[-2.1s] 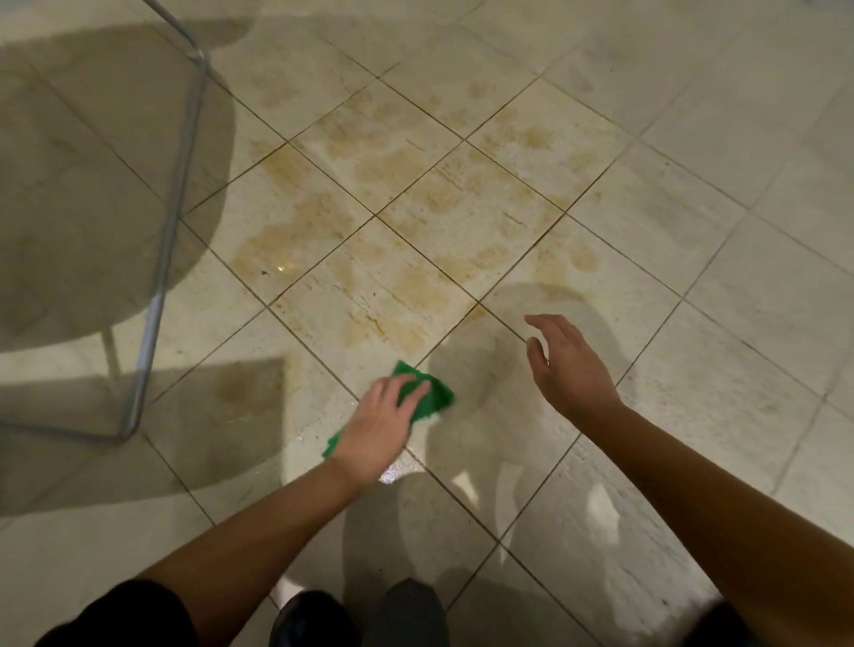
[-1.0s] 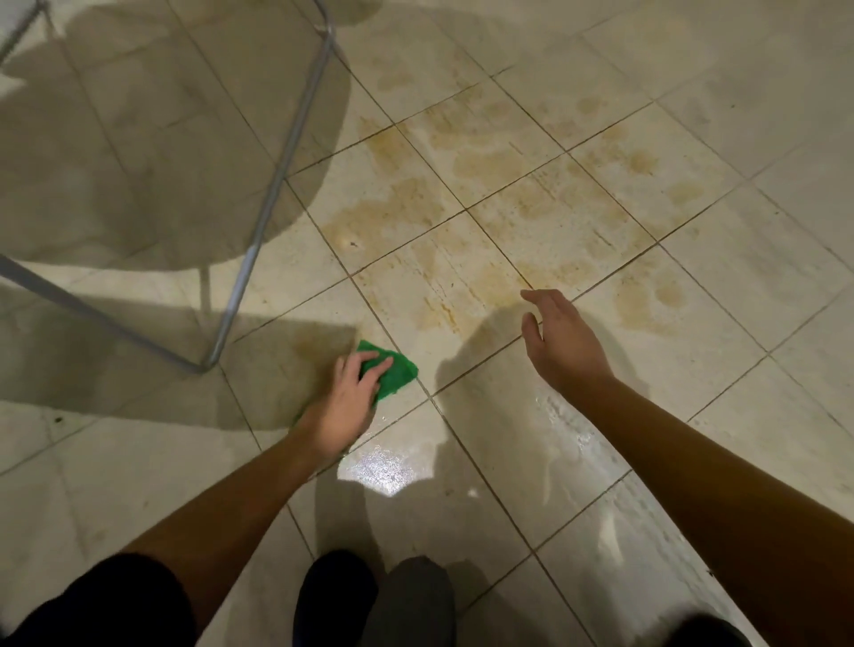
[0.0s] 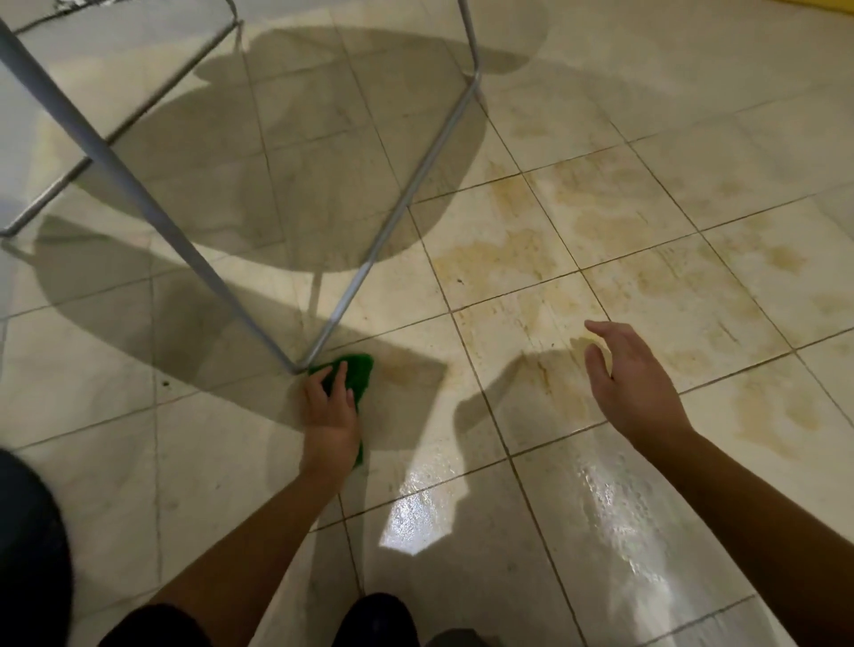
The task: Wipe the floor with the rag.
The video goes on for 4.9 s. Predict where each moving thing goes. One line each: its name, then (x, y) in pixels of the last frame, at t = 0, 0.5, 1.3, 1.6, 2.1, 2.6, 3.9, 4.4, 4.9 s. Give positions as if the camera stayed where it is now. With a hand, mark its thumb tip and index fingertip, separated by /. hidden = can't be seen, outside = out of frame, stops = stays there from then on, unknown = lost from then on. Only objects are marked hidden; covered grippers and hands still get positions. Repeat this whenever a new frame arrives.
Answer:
green rag: (351, 388) (340, 393) (423, 387) (383, 347) (403, 339) (440, 346) (528, 364) (545, 373) (590, 411)
left hand: (346, 397)/(337, 374) (338, 396)/(327, 370) (422, 386)/(417, 351) (382, 353)/(373, 328) (399, 336)/(395, 310) (433, 356)/(436, 332) (527, 364)/(548, 338) (518, 384)/(566, 346) (582, 410)/(622, 385)
right hand: (589, 344)/(586, 320) (581, 340)/(578, 317) (592, 343)/(590, 320) (602, 350)/(598, 325) (622, 347)/(621, 325) (636, 372)/(634, 348) (703, 382)/(704, 359) (713, 382)/(714, 359) (743, 412)/(744, 390)

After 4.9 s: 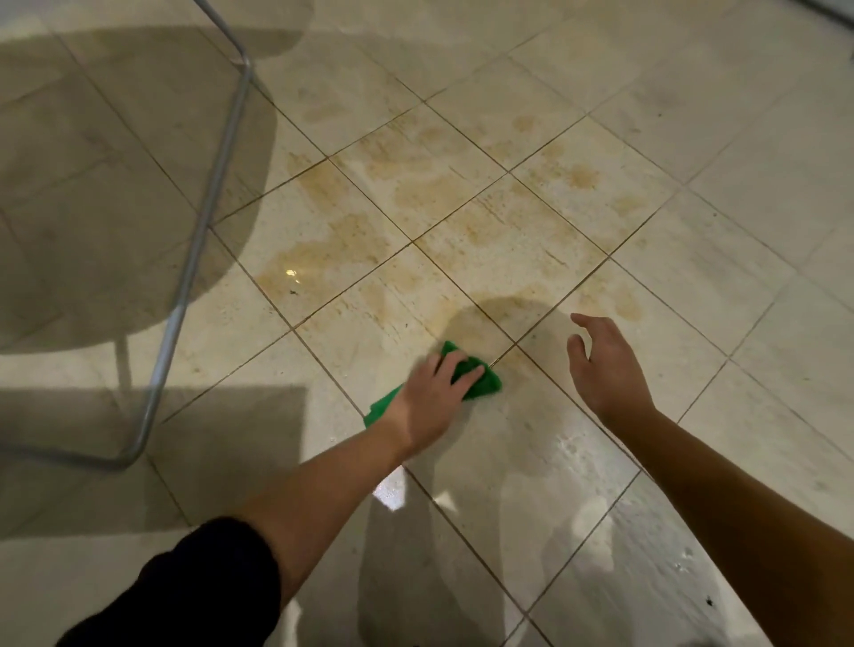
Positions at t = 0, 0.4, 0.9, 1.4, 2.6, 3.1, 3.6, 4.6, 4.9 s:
green rag: (458, 378) (425, 362) (447, 333) (471, 339) (580, 391) (564, 352) (598, 294) (651, 290) (608, 304)
left hand: (450, 379)/(477, 342) (420, 376)/(437, 336) (425, 354)/(461, 302) (449, 360)/(485, 317) (583, 396)/(603, 375) (566, 347)/(559, 316) (600, 285)/(600, 266) (665, 278)/(653, 268) (617, 297)/(607, 289)
right hand: (574, 331)/(572, 310) (595, 351)/(594, 329) (611, 348)/(611, 324) (624, 352)/(623, 330) (671, 277)/(652, 255) (702, 242)/(687, 225) (723, 266)/(711, 250) (759, 263)/(748, 245) (749, 268)/(735, 253)

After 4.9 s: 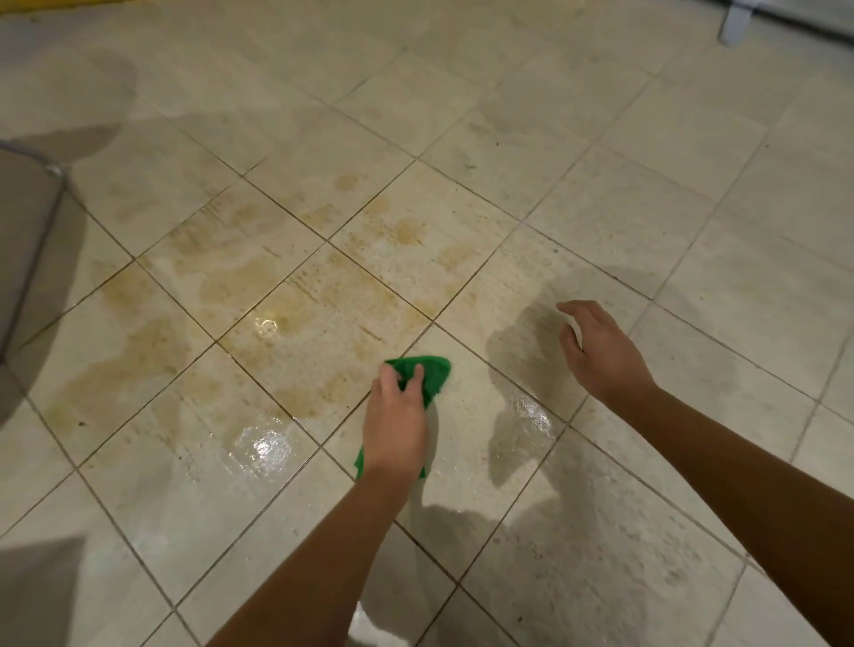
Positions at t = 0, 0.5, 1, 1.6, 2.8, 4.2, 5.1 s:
green rag: (419, 387) (379, 383) (364, 382) (285, 425) (204, 478) (82, 504) (42, 458)
left hand: (422, 380)/(421, 366) (373, 354)/(367, 364) (358, 349)/(356, 362) (273, 397)/(276, 403) (214, 447)/(220, 442) (41, 478)/(59, 472) (1, 439)/(10, 436)
right hand: (566, 325)/(559, 304) (515, 335)/(506, 313) (495, 331)/(486, 309) (449, 336)/(440, 313) (385, 322)/(376, 298) (227, 374)/(231, 348) (200, 359)/(206, 338)

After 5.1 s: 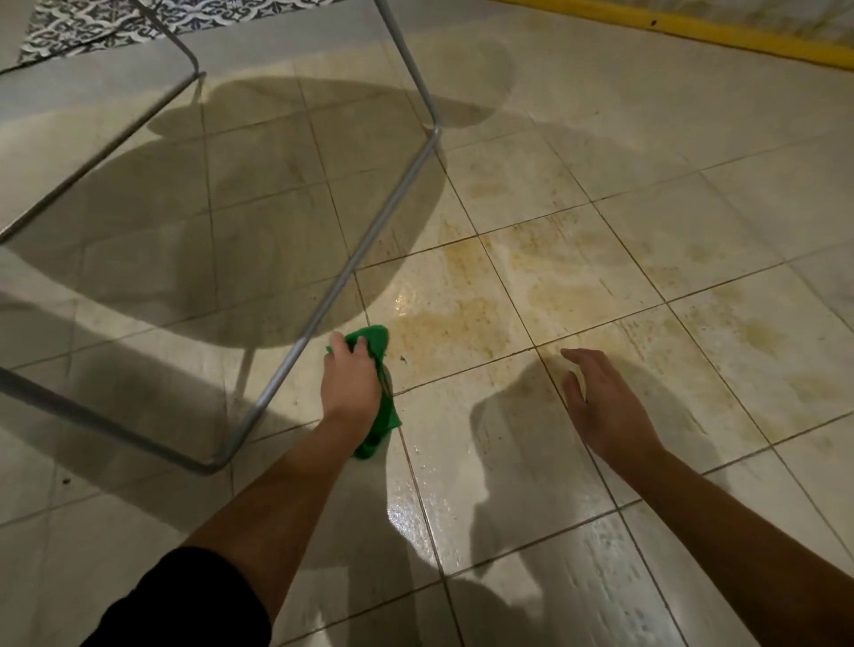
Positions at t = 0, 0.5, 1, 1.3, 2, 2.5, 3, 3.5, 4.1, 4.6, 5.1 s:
green rag: (376, 374) (379, 348) (384, 331) (437, 357) (400, 333) (465, 338) (519, 387) (547, 428) (642, 425) (667, 456) (689, 449)
left hand: (363, 344)/(360, 342) (374, 327)/(373, 321) (378, 321)/(375, 305) (441, 327)/(433, 339) (397, 303)/(394, 308) (471, 309)/(466, 317) (534, 356)/(523, 367) (556, 403)/(547, 410) (650, 397)/(639, 403) (665, 430)/(663, 440) (693, 423)/(687, 435)
right hand: (565, 371)/(562, 349) (578, 362)/(573, 338) (589, 355)/(584, 332) (591, 354)/(589, 331) (612, 352)/(608, 329) (654, 345)/(649, 323) (717, 337)/(706, 311) (796, 330)/(778, 302) (798, 347)/(778, 324) (801, 343)/(781, 323) outside

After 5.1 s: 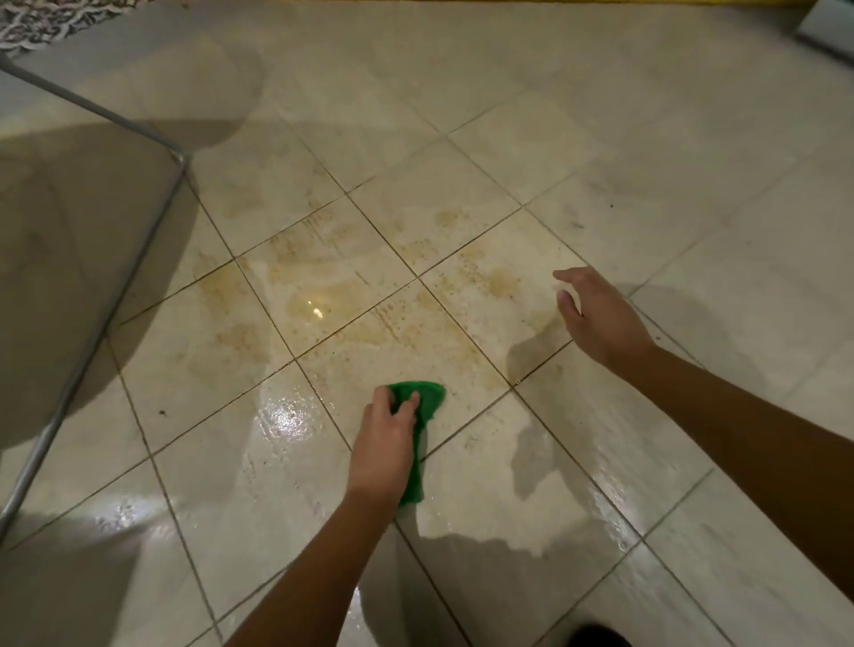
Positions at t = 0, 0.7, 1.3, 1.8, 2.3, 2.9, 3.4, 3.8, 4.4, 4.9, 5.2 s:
green rag: (419, 420) hidden hidden (601, 432) (550, 367) (511, 338) (500, 310) (505, 329) (451, 361) (409, 368) (404, 365)
right hand: (561, 291)/(555, 272) (637, 304)/(632, 285) (680, 313)/(674, 294) (681, 311)/(677, 293) (660, 297)/(654, 282) (646, 296)/(641, 279) (628, 286)/(623, 270) (587, 281)/(582, 265) (536, 289)/(527, 272) (407, 306)/(407, 298) (394, 354)/(400, 315)

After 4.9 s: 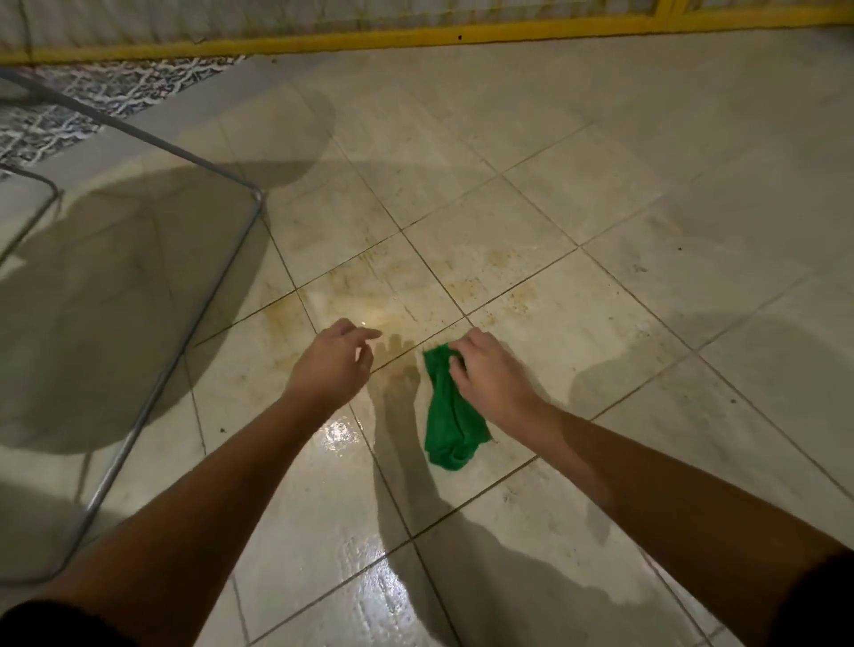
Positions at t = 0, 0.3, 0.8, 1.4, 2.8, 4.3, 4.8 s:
green rag: (451, 411) (447, 405) (385, 408) (365, 398) (293, 412) (296, 371) (299, 365)
left hand: (368, 339)/(378, 322) (265, 326)/(280, 313) (223, 412)/(245, 394) (234, 374)/(248, 360) (127, 404)/(141, 381) (158, 375)/(168, 355) (176, 370)/(192, 353)
right hand: (452, 349)/(453, 339) (437, 394)/(445, 354) (403, 472)/(378, 439) (364, 456)/(349, 412) (288, 483)/(276, 437) (283, 409)/(275, 375) (287, 377)/(285, 356)

